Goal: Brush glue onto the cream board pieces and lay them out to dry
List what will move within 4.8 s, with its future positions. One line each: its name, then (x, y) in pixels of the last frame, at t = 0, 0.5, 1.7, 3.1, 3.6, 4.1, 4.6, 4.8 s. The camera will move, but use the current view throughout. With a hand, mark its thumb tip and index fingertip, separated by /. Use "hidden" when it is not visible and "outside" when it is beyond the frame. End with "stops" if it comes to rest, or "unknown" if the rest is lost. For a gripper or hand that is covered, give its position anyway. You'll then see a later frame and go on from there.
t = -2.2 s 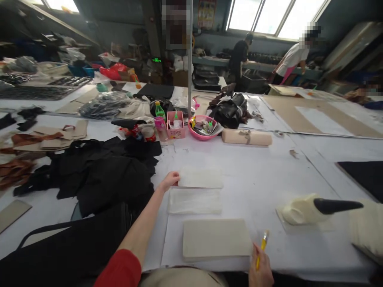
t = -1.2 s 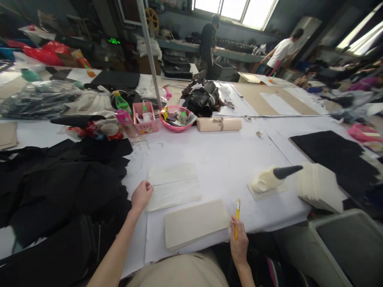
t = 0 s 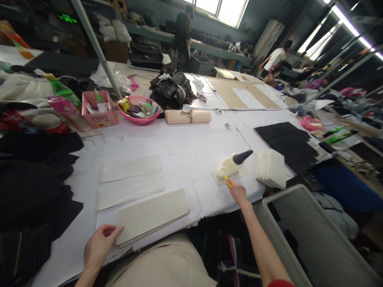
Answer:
yellow glue brush: (229, 183) (228, 187) (138, 228) (139, 220) (184, 214) (127, 239) (122, 235) (131, 246)
right hand: (227, 183)/(225, 180) (227, 188)/(226, 186) (140, 230)/(141, 228) (139, 221)/(141, 219) (181, 217)/(183, 214) (125, 248)/(120, 245) (123, 246)/(119, 242) (133, 251)/(131, 248)

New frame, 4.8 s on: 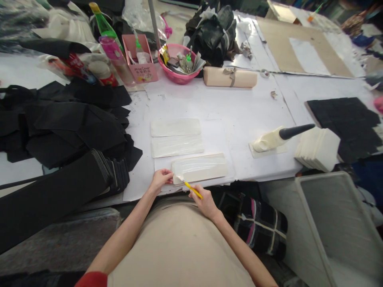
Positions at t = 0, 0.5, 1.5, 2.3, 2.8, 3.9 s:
yellow glue brush: (190, 187) (212, 185) (227, 173) (234, 165) (232, 182) (228, 176)
right hand: (193, 191)/(190, 188) (215, 189)/(213, 186) (228, 178)/(225, 176) (234, 166)/(232, 165) (232, 186)/(229, 183) (228, 180)/(227, 177)

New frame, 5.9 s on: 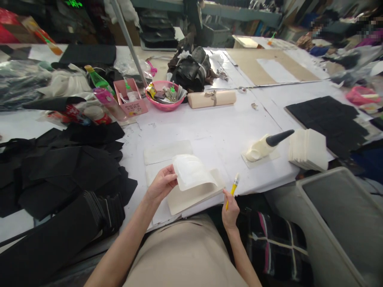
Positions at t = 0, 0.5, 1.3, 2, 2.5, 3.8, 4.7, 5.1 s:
yellow glue brush: (232, 192) (225, 190) (225, 189) (226, 189) (210, 147) (198, 126) (249, 108) (275, 150)
cream board piece: (193, 171) (177, 133) (168, 134) (168, 135) (167, 137) stops
cream board piece: hidden hidden hidden hidden hidden hidden (220, 116) (228, 154)
left hand: (178, 176)/(178, 174) (162, 132)/(159, 132) (147, 140)/(144, 139) (144, 143)/(144, 142) (144, 143)/(144, 143) (145, 143)/(145, 143) (143, 141)/(142, 140) (188, 174)/(191, 170)
right hand: (226, 197)/(224, 191) (217, 196)/(217, 190) (217, 195)/(216, 190) (218, 195)/(217, 189) (206, 151)/(204, 151) (195, 130)/(193, 130) (235, 122)/(234, 117) (249, 166)/(261, 157)

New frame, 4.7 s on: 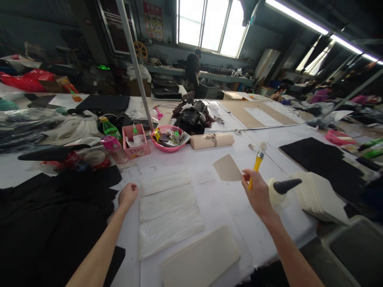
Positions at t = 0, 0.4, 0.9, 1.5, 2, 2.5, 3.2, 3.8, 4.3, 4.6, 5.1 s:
yellow glue brush: (257, 165) (310, 235) outside (319, 273) (247, 239) (291, 231) (276, 215) (286, 218) (288, 226) (268, 246) outside
cream board piece: (227, 168) (249, 230) outside (238, 280) (203, 266) stops
left hand: (140, 188)/(139, 188) (195, 245)/(197, 232) outside/(212, 277) outside outside outside outside outside outside outside outside
right hand: (244, 177)/(243, 172) (282, 255)/(294, 241) outside outside/(301, 276) (245, 251)/(238, 243) (290, 232)/(283, 223) (274, 217)/(270, 213) (286, 218)/(283, 215) (293, 224)/(291, 226) (275, 250)/(270, 245) outside

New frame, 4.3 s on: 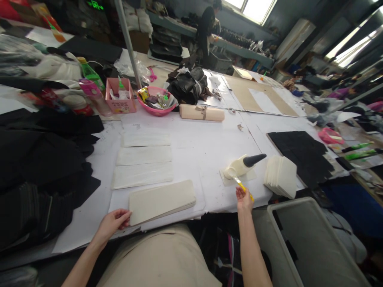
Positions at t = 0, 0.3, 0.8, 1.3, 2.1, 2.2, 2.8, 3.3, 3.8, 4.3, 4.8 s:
yellow glue brush: (243, 188) (217, 194) (148, 216) (184, 205) (156, 203) (140, 208) (185, 198) (138, 216) (139, 221) (170, 222) (153, 221)
right hand: (247, 187)/(245, 189) (220, 195)/(220, 194) (149, 216)/(149, 216) (182, 208)/(183, 206) (156, 205)/(158, 204) (144, 208)/(145, 207) (183, 201)/(184, 199) (136, 224)/(135, 221) (137, 227)/(136, 224) (171, 223)/(171, 224) (158, 219)/(157, 221)

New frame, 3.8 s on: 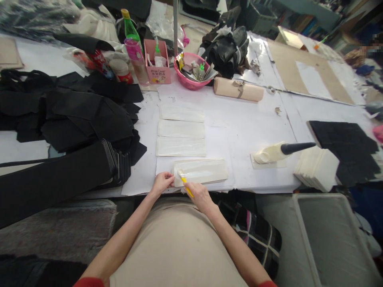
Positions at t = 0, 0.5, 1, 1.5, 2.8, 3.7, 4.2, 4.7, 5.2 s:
yellow glue brush: (186, 185) (212, 191) (198, 188) (227, 195) (238, 181) (225, 172) (197, 180) (199, 191) (220, 184)
right hand: (186, 189)/(184, 187) (215, 192)/(212, 193) (203, 187)/(200, 188) (232, 195)/(228, 195) (238, 182)/(235, 181) (228, 174)/(226, 174) (198, 185)/(194, 182) (202, 195)/(199, 194) (228, 184)/(224, 184)

